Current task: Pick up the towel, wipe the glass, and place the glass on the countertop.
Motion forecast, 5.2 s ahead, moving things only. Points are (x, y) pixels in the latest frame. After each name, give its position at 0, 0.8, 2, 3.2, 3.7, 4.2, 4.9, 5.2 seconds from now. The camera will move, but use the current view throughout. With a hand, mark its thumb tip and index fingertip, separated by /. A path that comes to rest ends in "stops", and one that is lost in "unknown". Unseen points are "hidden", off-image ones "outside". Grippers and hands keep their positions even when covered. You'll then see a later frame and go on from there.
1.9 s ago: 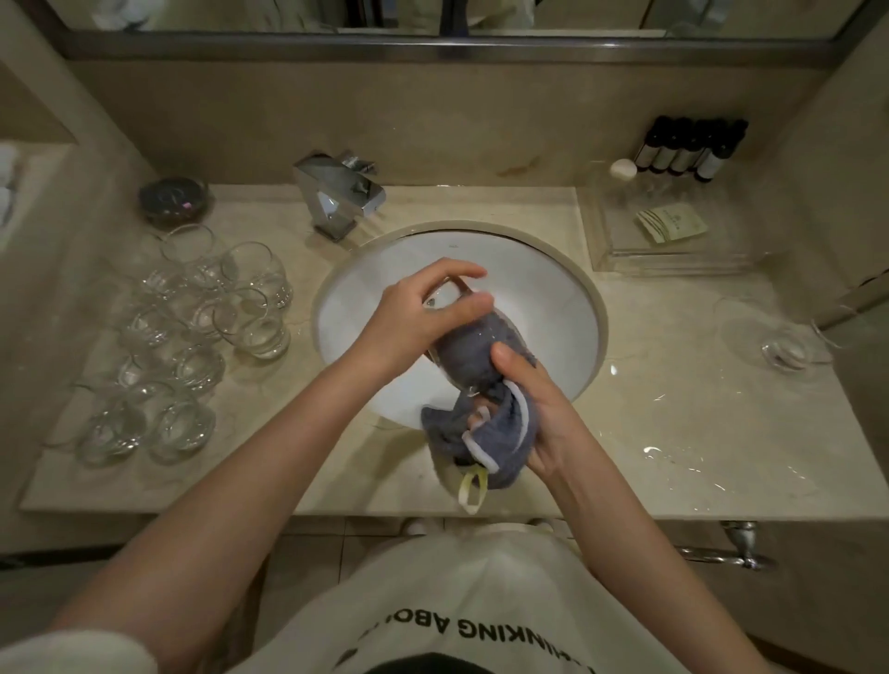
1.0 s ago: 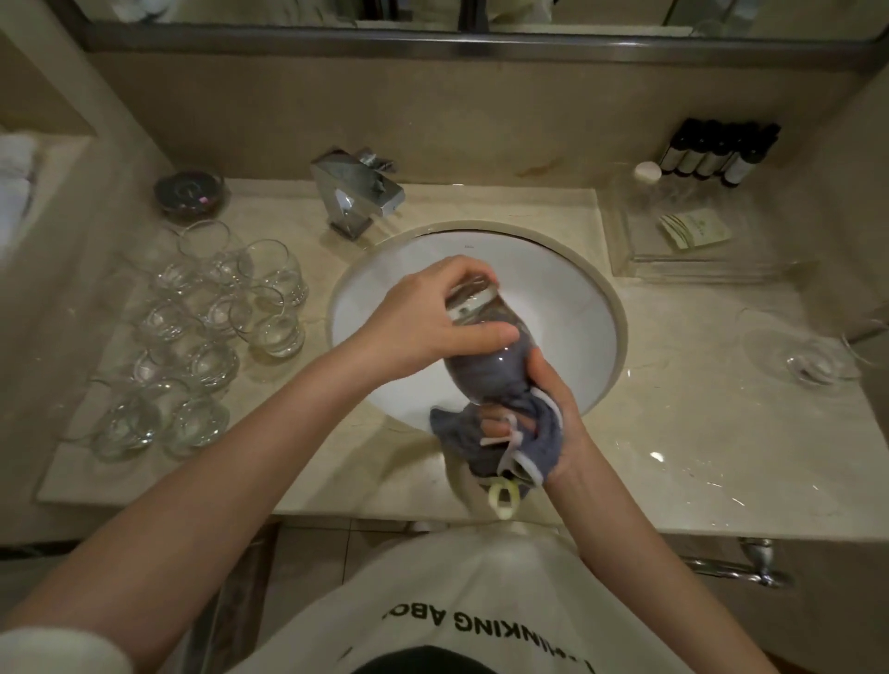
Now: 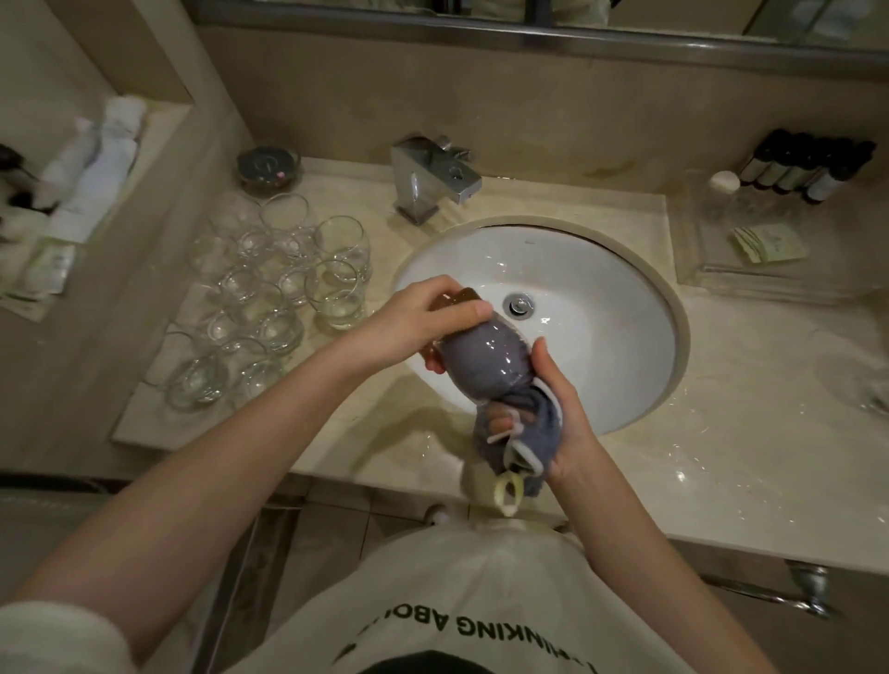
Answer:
blue-grey towel: (510, 406) (478, 397) (462, 366) (465, 375) (465, 376) (466, 379) (453, 383) (461, 386)
clear drinking glass: (479, 347) (422, 356) (375, 340) (346, 336) (339, 337) (323, 340) (313, 344) (313, 350)
left hand: (491, 305)/(474, 314) (412, 346)/(412, 322) (344, 342)/(361, 313) (378, 365)/(321, 316) (371, 357)/(315, 315) (348, 363)/(286, 317) (316, 369)/(266, 328) (328, 370)/(279, 333)
right hand: (519, 339)/(461, 363) (488, 340)/(434, 350) (500, 320)/(456, 338) (491, 330)/(448, 335) (487, 332)/(449, 338) (485, 335)/(448, 343) (472, 342)/(437, 350) (479, 346)/(447, 356)

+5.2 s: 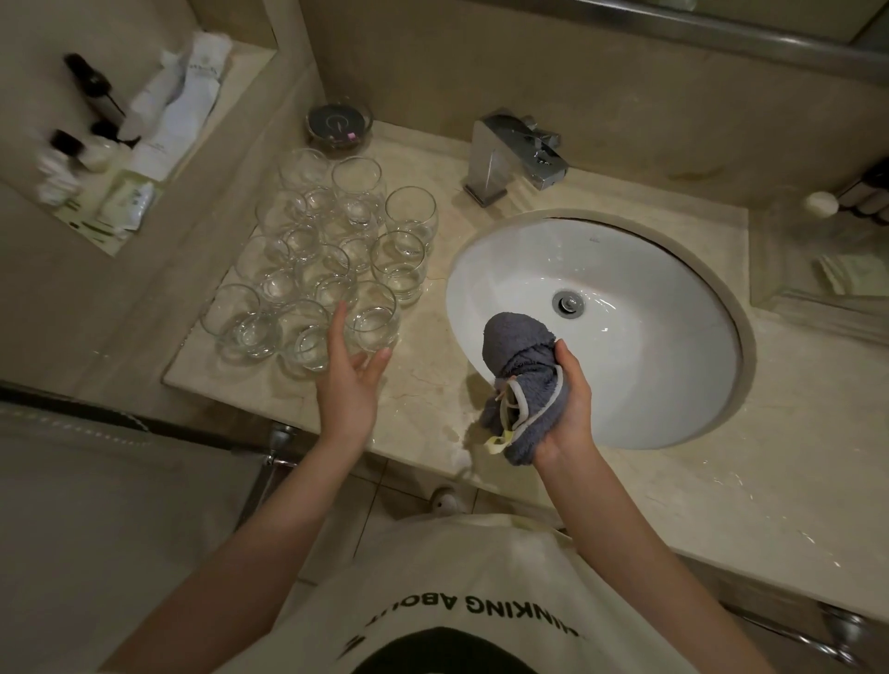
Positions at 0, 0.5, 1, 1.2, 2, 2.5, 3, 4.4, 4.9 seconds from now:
blue-grey towel: (524, 381) (657, 432) (882, 527) outside outside outside (819, 396) (565, 332) (559, 339)
clear drinking glass: hidden outside outside outside outside (852, 355) (713, 333) (527, 292) (522, 295)
left hand: (389, 344)/(344, 300) (567, 351)/(556, 335) (837, 393)/(810, 368) outside outside outside/(866, 325) (794, 320)/(745, 320) (536, 249)/(508, 253) (538, 265)/(538, 282)
right hand: (549, 342)/(513, 348) (718, 405)/(669, 387) outside outside outside outside (823, 351)/(875, 317) (598, 287)/(596, 267) (586, 289)/(578, 275)

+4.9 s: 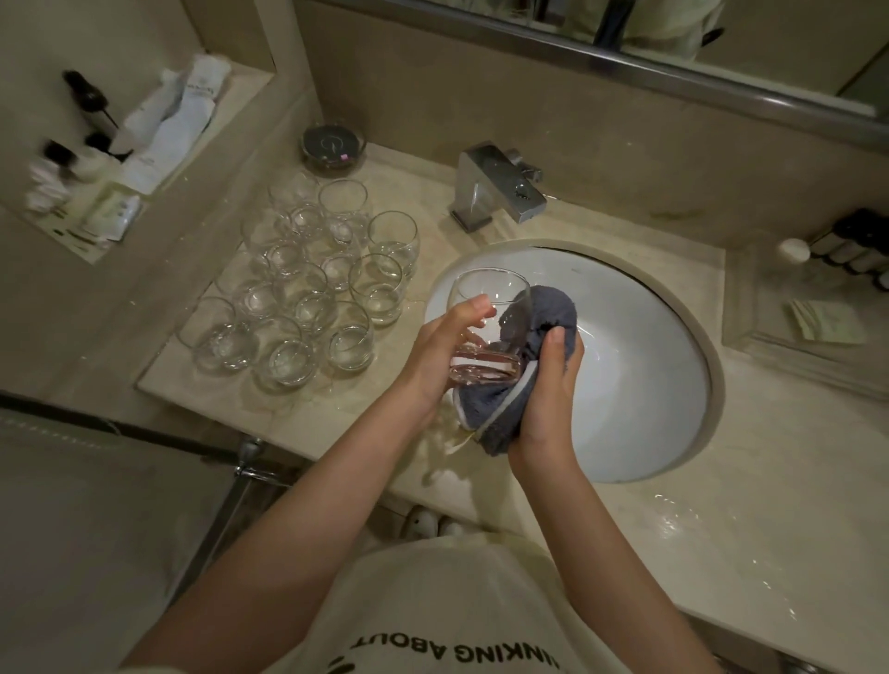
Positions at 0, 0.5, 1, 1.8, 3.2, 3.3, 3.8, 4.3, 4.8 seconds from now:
blue-grey towel: (521, 372) (538, 370) (521, 379) (502, 403) (508, 418) (515, 413) (503, 412) (471, 426) (467, 438)
clear drinking glass: (488, 327) (470, 325) (466, 333) (488, 342) (498, 359) (499, 355) (483, 357) (438, 377) (419, 401)
left hand: (495, 303)/(503, 315) (458, 298)/(457, 314) (453, 274)/(473, 292) (507, 303)/(508, 296) (540, 311)/(505, 330) (540, 316)/(516, 320) (508, 322)/(494, 330) (463, 328)/(452, 355) (454, 368)/(446, 363)
right hand: (547, 327)/(544, 310) (554, 328)/(563, 302) (490, 362)/(516, 317) (469, 388)/(470, 341) (497, 361)/(492, 341) (538, 344)/(481, 355) (514, 347)/(466, 355) (467, 363)/(434, 367) (452, 379)/(428, 394)

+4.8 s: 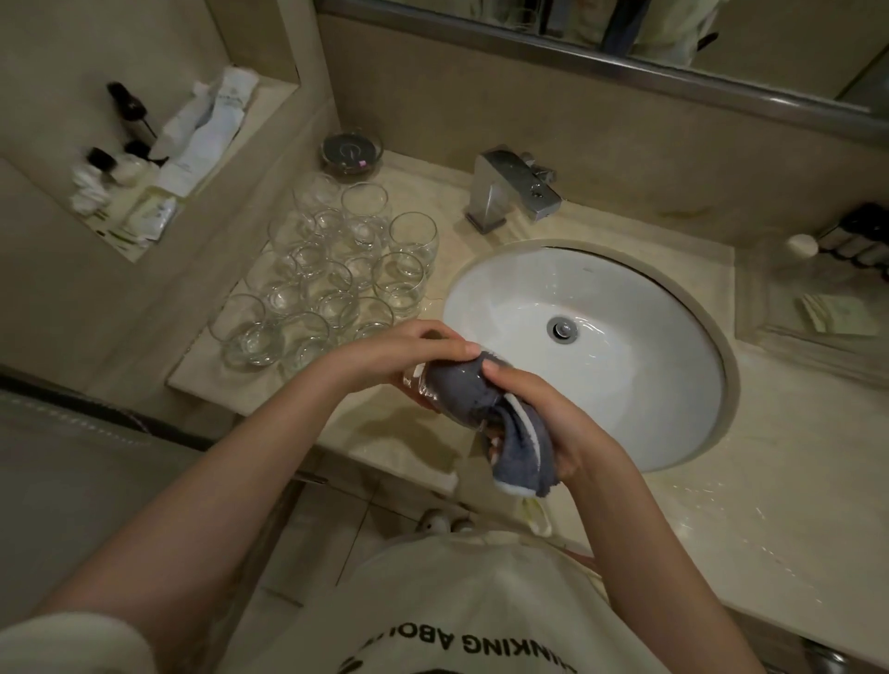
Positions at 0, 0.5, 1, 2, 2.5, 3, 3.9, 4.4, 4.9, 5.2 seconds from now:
blue-grey towel: (497, 420) (478, 437) (476, 438) (496, 431) (494, 428) (488, 426) (498, 397) stops
clear drinking glass: (450, 385) (420, 416) (400, 429) (350, 385) stops
left hand: (483, 354)/(471, 352) (443, 388)/(429, 417) (412, 432)/(418, 418) (376, 406)/(327, 370) (382, 397)/(321, 372) (381, 400)/(317, 365) (424, 286)/(392, 246) (425, 282)/(393, 247) (426, 272)/(390, 234) (407, 293)/(372, 261)
right hand: (481, 363)/(458, 378) (447, 387)/(430, 403) (464, 387)/(440, 415) (510, 378)/(479, 401) (489, 368)/(477, 399) (482, 369)/(467, 399) (517, 347)/(501, 360) (513, 344)/(491, 349) stops

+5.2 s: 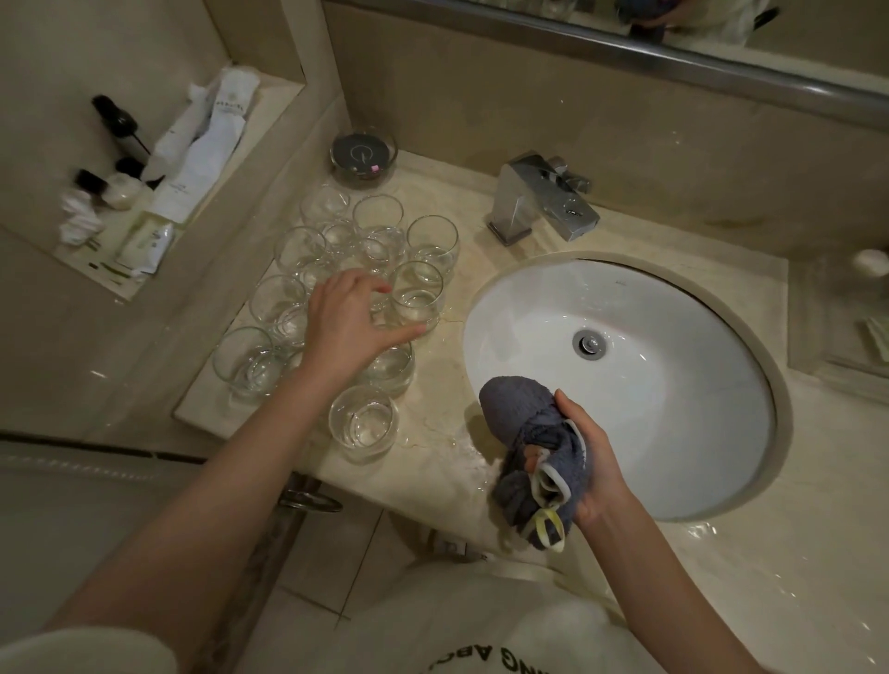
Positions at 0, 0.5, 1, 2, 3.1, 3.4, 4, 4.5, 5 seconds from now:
blue-grey towel: (533, 450) (542, 462) (541, 464) (523, 477) (527, 475) (570, 462) (888, 401) outside outside
clear drinking glass: (364, 421) (364, 421) (364, 421) (362, 421) (375, 410) (386, 399) (386, 399) hidden hidden
left hand: (426, 327)/(386, 288) (410, 375)/(371, 320) (417, 359)/(387, 308) (387, 461)/(367, 382) (410, 417)/(374, 364) (448, 400)/(448, 400) (750, 323)/(764, 335) outside (876, 272)/(876, 292)
right hand: (546, 395)/(518, 399) (556, 401)/(529, 411) (555, 405)/(524, 413) (528, 421)/(516, 418) (542, 424)/(510, 434) (603, 406)/(566, 400) outside outside outside

